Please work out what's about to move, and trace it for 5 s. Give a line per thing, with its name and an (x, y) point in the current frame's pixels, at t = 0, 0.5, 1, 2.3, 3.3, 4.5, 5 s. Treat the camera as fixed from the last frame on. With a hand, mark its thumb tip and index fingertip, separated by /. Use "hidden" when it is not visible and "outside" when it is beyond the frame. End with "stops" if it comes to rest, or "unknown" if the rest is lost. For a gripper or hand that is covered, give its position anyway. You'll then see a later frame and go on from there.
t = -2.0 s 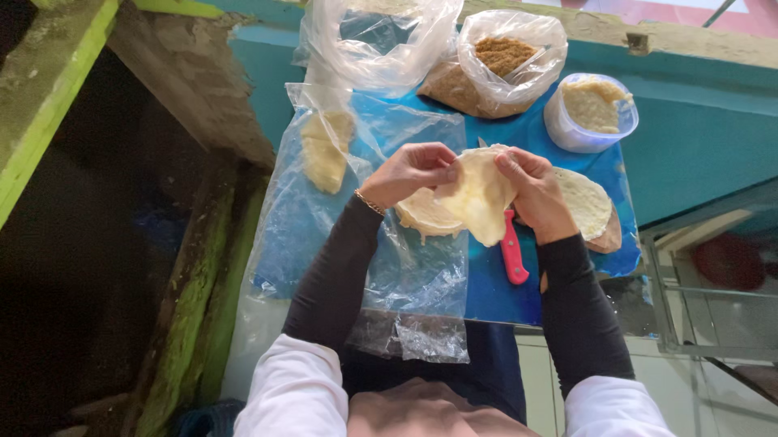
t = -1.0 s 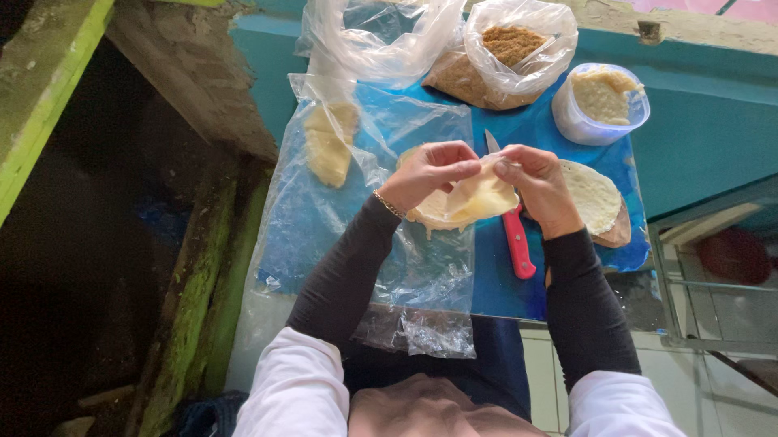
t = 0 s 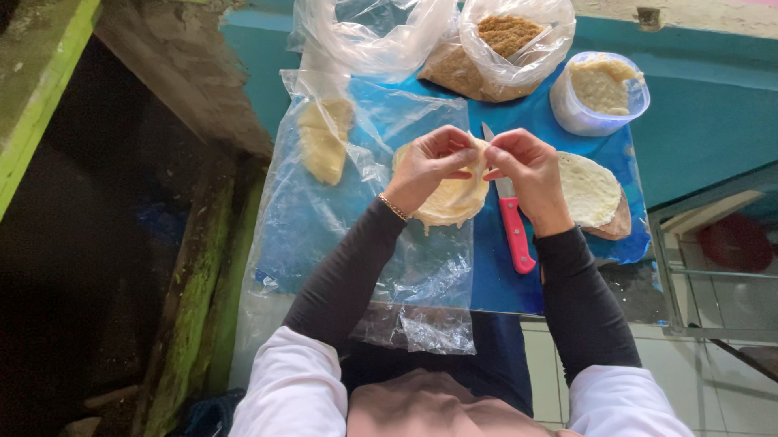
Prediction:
thin round pastry wrapper: (474, 170) (480, 170) (480, 172) (475, 147) (484, 176) (642, 174) (664, 215)
thin round pastry wrapper: hidden hidden hidden (457, 176) (460, 191) (428, 169) (428, 169)
left hand: (470, 151)/(474, 148) (475, 159)/(473, 149) (470, 153)/(473, 147) (447, 127)/(443, 128) (467, 147)/(460, 144) (540, 217)/(546, 160) (618, 183)/(629, 176)
right hand: (493, 149)/(490, 147) (503, 139)/(492, 142) (485, 151)/(492, 149) (508, 134)/(508, 131) (484, 146)/(482, 146) (622, 148)/(623, 138) (653, 212)/(617, 181)

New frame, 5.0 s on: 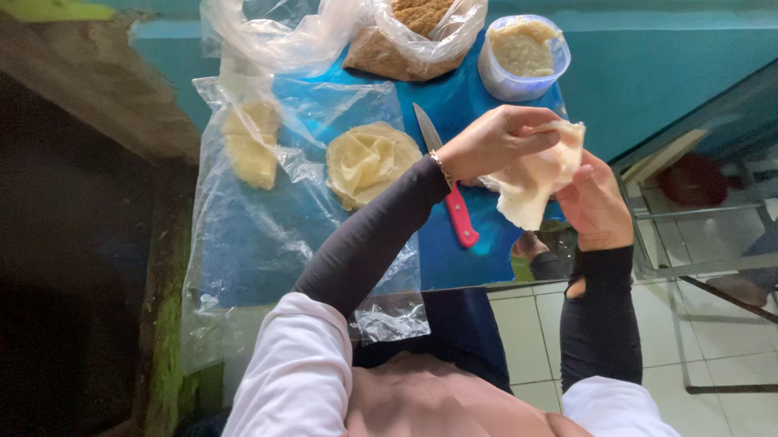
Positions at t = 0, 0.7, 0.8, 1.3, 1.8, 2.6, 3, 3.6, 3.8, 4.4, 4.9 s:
thin round pastry wrapper: (537, 174) (512, 154) (510, 152) (505, 148) (493, 158) (493, 158) (493, 158) (493, 158) (493, 158) hidden hidden
thin round pastry wrapper: (371, 161) (371, 161) (371, 161) (371, 161) (371, 161) (418, 167) (475, 199) (524, 123) (532, 117) (511, 152) (499, 156)
left hand: (553, 143)/(563, 134) (503, 120)/(506, 113) (500, 121)/(503, 115) (491, 122)/(498, 113) (447, 124)/(444, 105) (400, 137)/(407, 139) (455, 179)/(459, 165) (520, 94)/(520, 90) (513, 114)/(518, 113) (486, 182)/(489, 182) (427, 146)/(425, 148)
right hand: (585, 167)/(553, 141) (540, 131)/(540, 135) (538, 130)/(540, 135) (534, 132)/(541, 127) (547, 143)/(555, 138) (451, 151)/(445, 154) (485, 158)/(483, 166) (578, 104)/(574, 98) (565, 134)/(565, 134) (543, 192)/(535, 178) (529, 198)/(526, 184)

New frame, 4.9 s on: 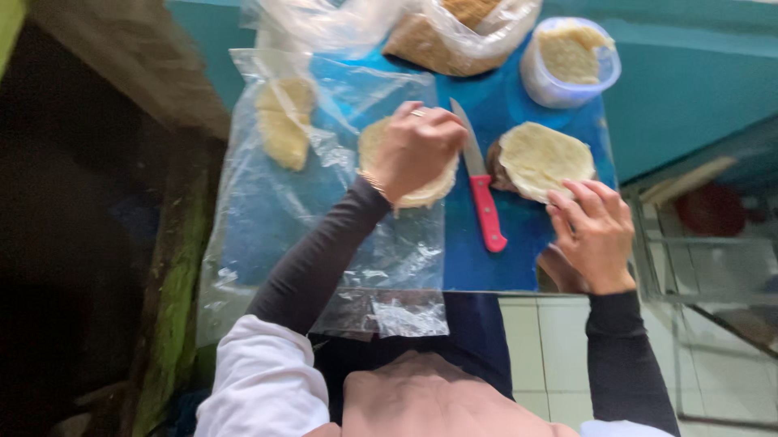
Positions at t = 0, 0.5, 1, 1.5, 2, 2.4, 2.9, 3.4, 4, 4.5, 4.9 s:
thin round pastry wrapper: (408, 164) (408, 164) (401, 154) (405, 158) (413, 128) (424, 88) (555, 115) (549, 156) (550, 161) stops
left hand: (457, 144)/(455, 146) (396, 146)/(393, 131) (417, 187)/(416, 184) (421, 174)/(416, 153) (406, 126)/(400, 119) (413, 58)/(410, 54) (531, 82)/(529, 83) (527, 120)/(524, 117) (514, 143)/(522, 117) (438, 149)/(441, 142) (416, 190)/(412, 179)
right hand: (553, 208)/(553, 194) (433, 202)/(434, 191) (438, 198)/(438, 184) (432, 160)/(433, 151) (437, 99)/(441, 91) (463, 43)/(464, 43) (604, 90)/(606, 95) (576, 131)/(579, 129) (574, 160)/(585, 136) (573, 160)/(578, 155) (448, 184)/(445, 178)

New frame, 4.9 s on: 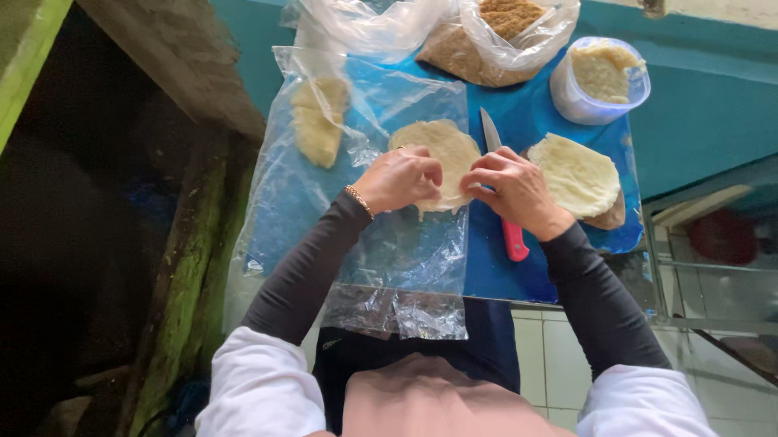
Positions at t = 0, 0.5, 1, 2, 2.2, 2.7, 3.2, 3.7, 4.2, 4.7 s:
thin round pastry wrapper: (440, 160) (443, 164) (421, 127) (569, 176) (567, 174) (569, 177) stops
left hand: (436, 195)/(433, 185) (444, 164)/(441, 163) (414, 106)/(410, 104) (547, 138)/(545, 135) (546, 134)/(543, 131) (531, 154)/(536, 146) (432, 192)/(434, 181) (436, 206)/(430, 200) (449, 203)/(441, 198) (446, 198)/(443, 194)
right hand: (470, 192)/(466, 186) (459, 167)/(458, 150) (451, 101)/(448, 96) (585, 145)/(589, 144) (584, 143)/(588, 143) (591, 168)/(603, 152) (603, 171)/(610, 163) (462, 203)/(464, 195) stops

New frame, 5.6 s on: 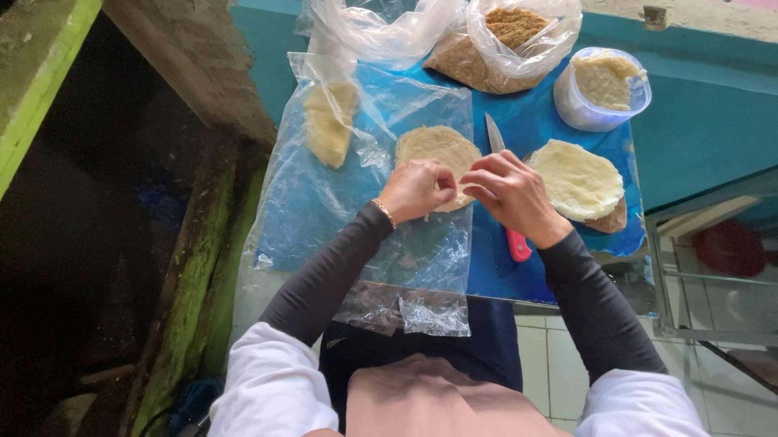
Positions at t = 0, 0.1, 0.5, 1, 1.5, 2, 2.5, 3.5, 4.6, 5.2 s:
thin round pastry wrapper: (442, 163) (443, 164) (445, 164) (448, 166) (449, 172) (453, 172) (438, 148) (519, 159) (570, 176) (567, 180)
left hand: (452, 192)/(450, 189) (451, 190)/(450, 187) (449, 182)/(446, 181) (449, 178)/(445, 175) (453, 167)/(455, 168) (450, 161)/(451, 156) (426, 116)/(432, 117) (557, 102)/(556, 94) (547, 169)/(561, 133) (528, 161)/(536, 139)
right hand: (470, 192)/(466, 186) (466, 201)/(464, 190) (471, 208)/(461, 201) (460, 195)/(472, 181) (471, 215)/(451, 199) (475, 217)/(451, 200) (473, 218)/(453, 201) (536, 151)/(549, 114) (588, 147)/(593, 148) (582, 155)/(595, 150)

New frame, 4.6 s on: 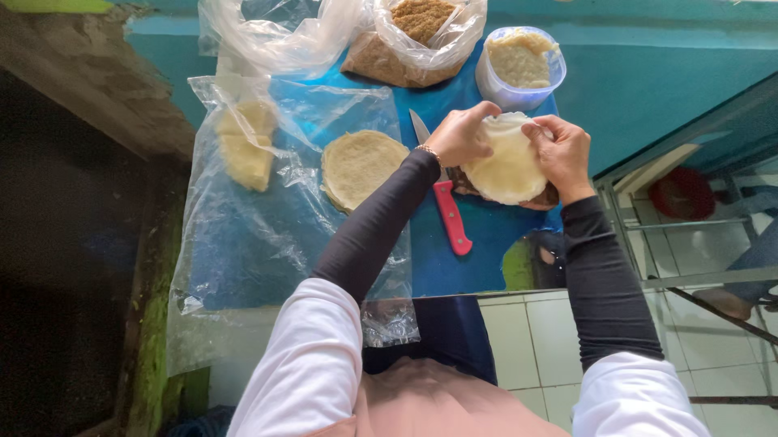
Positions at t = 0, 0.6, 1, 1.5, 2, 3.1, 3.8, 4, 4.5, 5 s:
thin round pastry wrapper: (506, 159) (504, 163) (505, 164) (509, 160) (484, 168) stops
thin round pastry wrapper: (362, 168) (362, 168) (362, 168) (362, 168) (362, 168) (362, 168) (366, 178) (372, 173) (361, 126) (368, 79)
left hand: (490, 152)/(497, 115) (472, 147)/(475, 124) (465, 155)/(460, 142) (464, 154)/(456, 147) (432, 106)/(429, 104) (388, 209)/(388, 193) (386, 174)/(377, 159) (383, 169)/(377, 162) (364, 98)/(360, 98) (368, 76)/(359, 74)
right hand: (524, 125)/(530, 125) (521, 133)/(532, 126) (537, 154)/(545, 140) (466, 157)/(466, 144) (467, 158)/(467, 147) (413, 208)/(404, 186) (402, 170)/(402, 162) (397, 151)/(394, 148) (381, 86)/(380, 89) (404, 38)/(402, 40)

